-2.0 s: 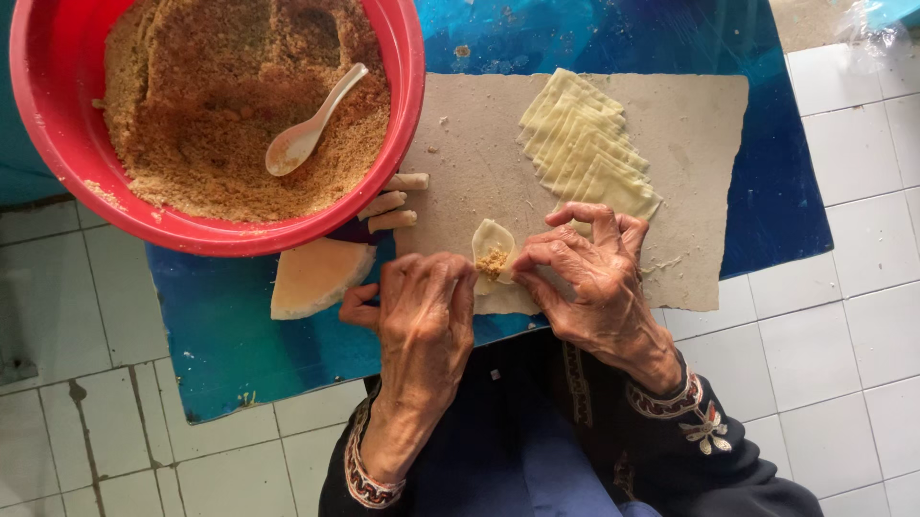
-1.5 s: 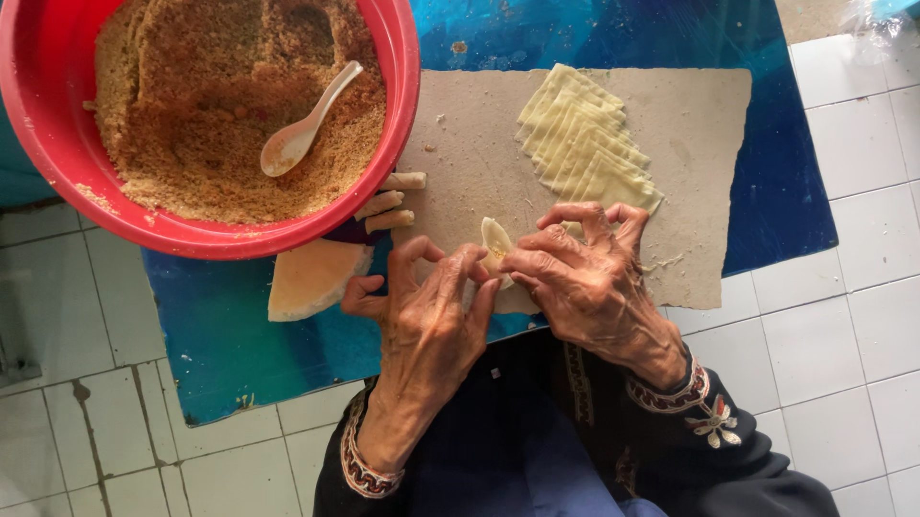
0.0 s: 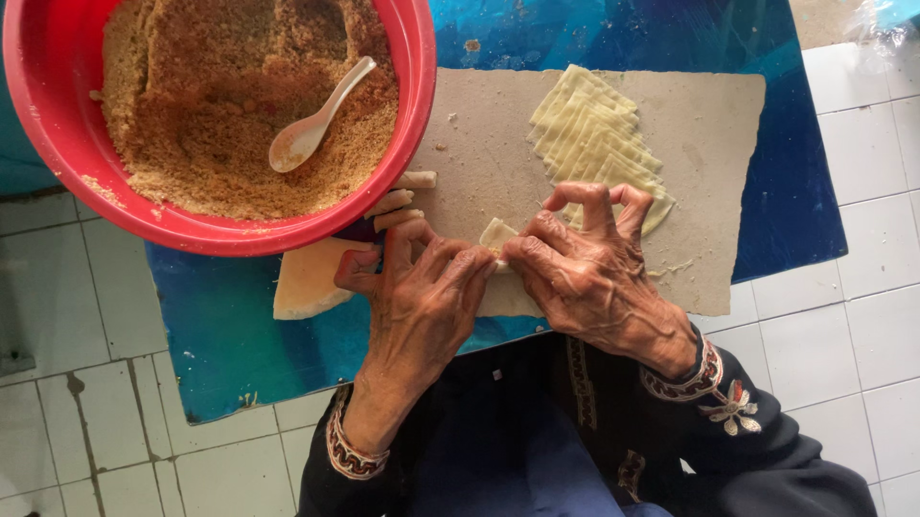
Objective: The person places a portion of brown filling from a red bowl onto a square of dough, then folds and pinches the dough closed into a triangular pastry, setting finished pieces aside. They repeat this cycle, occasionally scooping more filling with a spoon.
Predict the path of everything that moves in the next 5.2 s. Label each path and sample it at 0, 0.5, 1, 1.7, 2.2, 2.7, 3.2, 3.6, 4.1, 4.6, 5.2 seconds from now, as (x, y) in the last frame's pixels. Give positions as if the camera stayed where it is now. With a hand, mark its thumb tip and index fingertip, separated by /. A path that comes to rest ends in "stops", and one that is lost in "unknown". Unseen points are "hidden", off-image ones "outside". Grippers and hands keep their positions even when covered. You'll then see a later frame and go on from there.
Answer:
pale dough wrapper: (497, 244) (497, 241) (498, 237) (497, 232) (497, 226) (496, 222) (494, 214) (495, 194) (447, 199) (391, 204) (391, 204)
left hand: (487, 268)/(488, 251) (484, 270)/(493, 249) (486, 268)/(487, 249) (487, 265)/(491, 239) (487, 259)/(487, 231) (484, 256)/(487, 225) (439, 290)/(422, 245) (422, 284)/(385, 235) (438, 288)/(405, 235) (496, 304)/(490, 247) (553, 269)/(575, 208)
right hand: (512, 266)/(507, 247) (511, 266)/(512, 247) (500, 268)/(509, 245) (516, 258)/(514, 239) (509, 252)/(507, 232) (515, 240)/(511, 226) (485, 258)/(494, 189) (517, 218)/(504, 153) (426, 224)/(413, 200) (591, 244)/(604, 230) (594, 232)/(607, 225)

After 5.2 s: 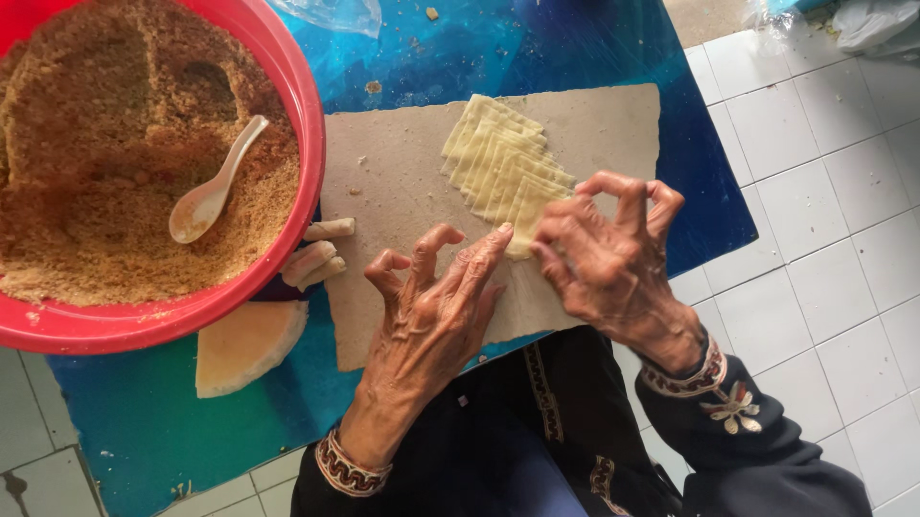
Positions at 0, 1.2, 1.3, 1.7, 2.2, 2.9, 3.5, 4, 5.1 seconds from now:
white plastic spoon: (217, 187) (217, 187) (217, 187) (217, 187) (248, 154) (242, 185) (293, 159) (480, 241) (469, 244)
pale dough wrapper: (532, 225) (431, 278) stops
left hand: (498, 290)/(506, 228) (403, 320)/(401, 301) (405, 321)/(407, 299) (423, 314)/(422, 288) (432, 299)/(428, 286) (440, 290)/(430, 281) (435, 290)/(426, 284) (416, 301)/(392, 280) (415, 303)/(394, 282)
right hand: (533, 246)/(543, 238) (456, 317)/(453, 298) (477, 308)/(472, 290) (334, 163)/(332, 151) (275, 131)/(263, 110) (256, 154)/(283, 163) (319, 133)/(321, 129) (488, 238)/(489, 221) (476, 235)/(482, 227)

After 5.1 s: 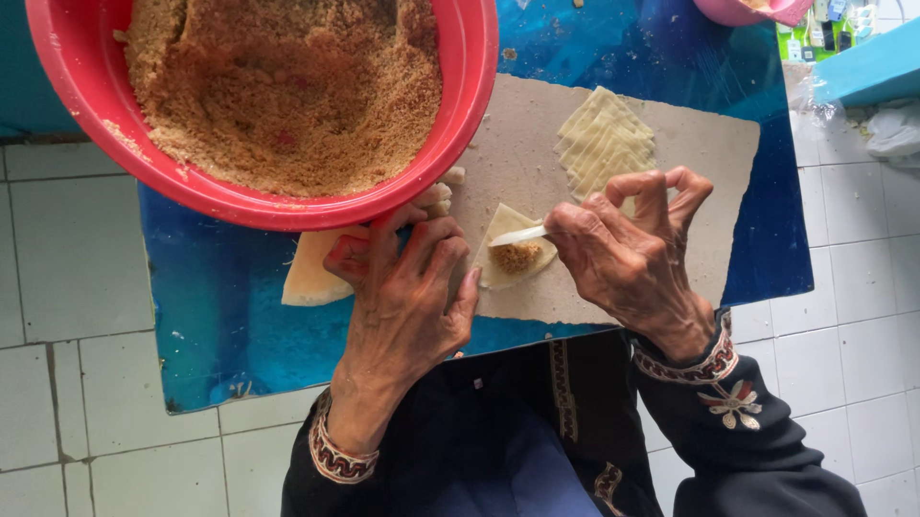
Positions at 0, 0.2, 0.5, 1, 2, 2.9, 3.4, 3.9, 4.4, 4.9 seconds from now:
white plastic spoon: (543, 230) (549, 244) (574, 220) (368, 116) (309, 123) stops
left hand: (474, 274)/(462, 248) (474, 275)/(463, 249) (474, 275)/(464, 249) (489, 248)/(479, 220) (467, 281)/(461, 277) (490, 270)/(486, 245) (487, 274)/(493, 261) (475, 278)/(481, 261) (482, 298)/(485, 282) (480, 278)/(486, 266)
right hand: (546, 225)/(557, 217) (557, 234)/(564, 230) (570, 222)/(580, 210) (383, 118)/(364, 103) (543, 239)/(551, 233) (524, 262)/(527, 242) (516, 276)/(513, 258) (509, 295)/(508, 262) (510, 294)/(506, 271) (510, 282)/(504, 251)

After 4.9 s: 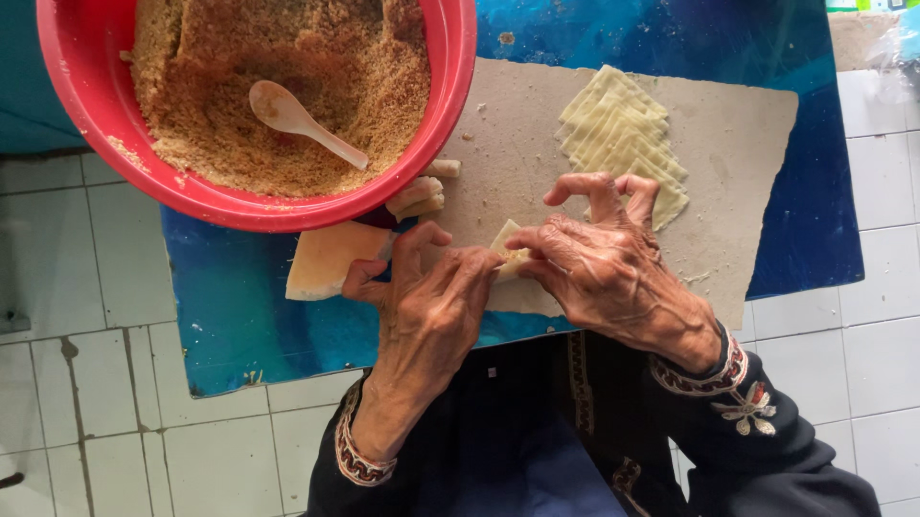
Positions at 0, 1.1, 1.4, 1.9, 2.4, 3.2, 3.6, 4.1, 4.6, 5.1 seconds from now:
pale dough wrapper: (509, 250) (508, 240) (505, 243) (510, 237) (509, 234) (501, 225) (497, 221) (500, 197) (425, 202) (415, 197)
pale dough wrapper: (644, 180) (644, 180) (644, 180) (644, 180) (644, 180) (644, 180) (644, 180) (644, 180) (644, 180) (625, 205)
left hand: (488, 270)/(492, 257) (496, 287)/(497, 264) (494, 279)/(496, 263) (496, 287)/(500, 255) (488, 285)/(493, 253) (491, 280)/(485, 241) (491, 279)/(475, 220) (458, 290)/(430, 237) (467, 279)/(419, 223) (455, 292)/(417, 232)
right hand: (519, 273)/(511, 242) (519, 271)/(510, 257) (518, 269)/(516, 254) (520, 267)/(522, 250) (519, 262)/(520, 245) (510, 264)/(516, 230) (508, 256)/(513, 206) (505, 228)/(508, 148) (466, 184)/(463, 158) (603, 245)/(616, 220)

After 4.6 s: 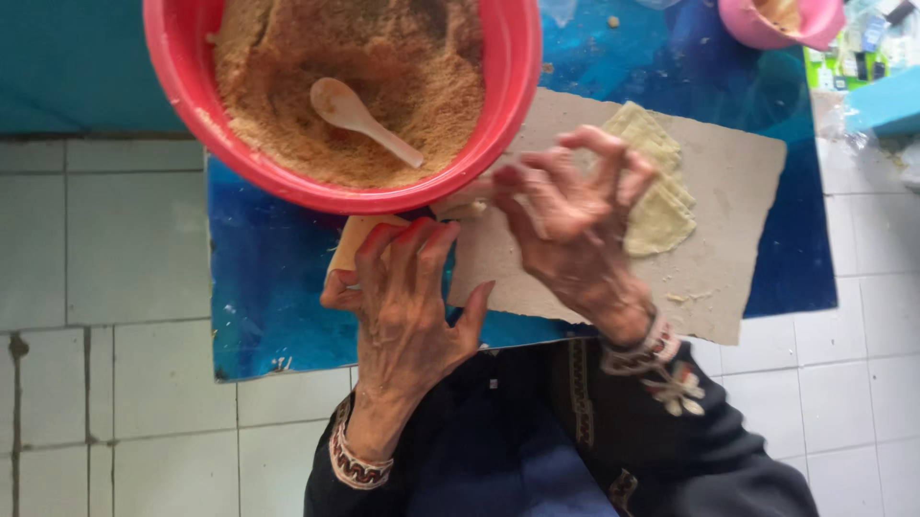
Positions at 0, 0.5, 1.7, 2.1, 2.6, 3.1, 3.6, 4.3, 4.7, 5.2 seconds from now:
white plastic spoon: (365, 122) (365, 122) (365, 122) (365, 122) (376, 130) (363, 95) (488, 109) (583, 259) (602, 266) (608, 236)
pale dough wrapper: (660, 223) (641, 226) (558, 239) (544, 255) stops
left hand: (483, 287)/(446, 228) (468, 300)/(440, 238) (499, 282)/(503, 233) (509, 286)/(504, 273) (537, 297)/(519, 257) (533, 295)/(519, 245) (512, 284)/(508, 254) (497, 293)/(495, 267) (497, 283)/(498, 271) (493, 289)/(502, 263)
right hand: (491, 196)/(492, 172) (609, 265)/(624, 242) (509, 265)/(520, 251) (555, 227)/(561, 217) (402, 138)/(418, 134) (386, 95)/(378, 78) (508, 115)/(519, 103) (596, 266)/(607, 261) (617, 274)/(628, 268) (619, 249)/(632, 236)

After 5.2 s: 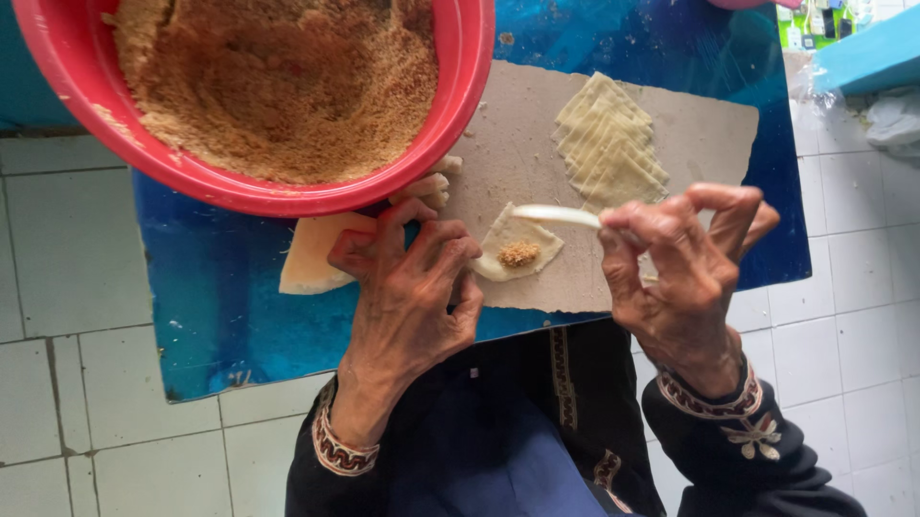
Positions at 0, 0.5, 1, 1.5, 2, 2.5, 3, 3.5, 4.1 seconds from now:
white plastic spoon: (581, 217) (333, 133) stops
pale dough wrapper: (516, 247) (516, 247) (511, 248) (508, 245) (505, 238) (505, 234) (504, 231) stops
left hand: (467, 278)/(473, 251) (476, 275)/(469, 256) (494, 287)/(480, 265) (499, 273)/(497, 261) (493, 289)/(498, 275) (493, 277)/(489, 258) (494, 272)/(496, 255) (482, 260)/(496, 241) (490, 261)/(492, 241)
right hand: (592, 230)/(605, 216) (544, 201)/(548, 180) (546, 253)/(556, 244) (532, 270)/(530, 250) (513, 275)/(515, 256) (508, 275)/(507, 248) (515, 267)/(512, 245) (510, 254)/(516, 242) (511, 259)/(509, 240)

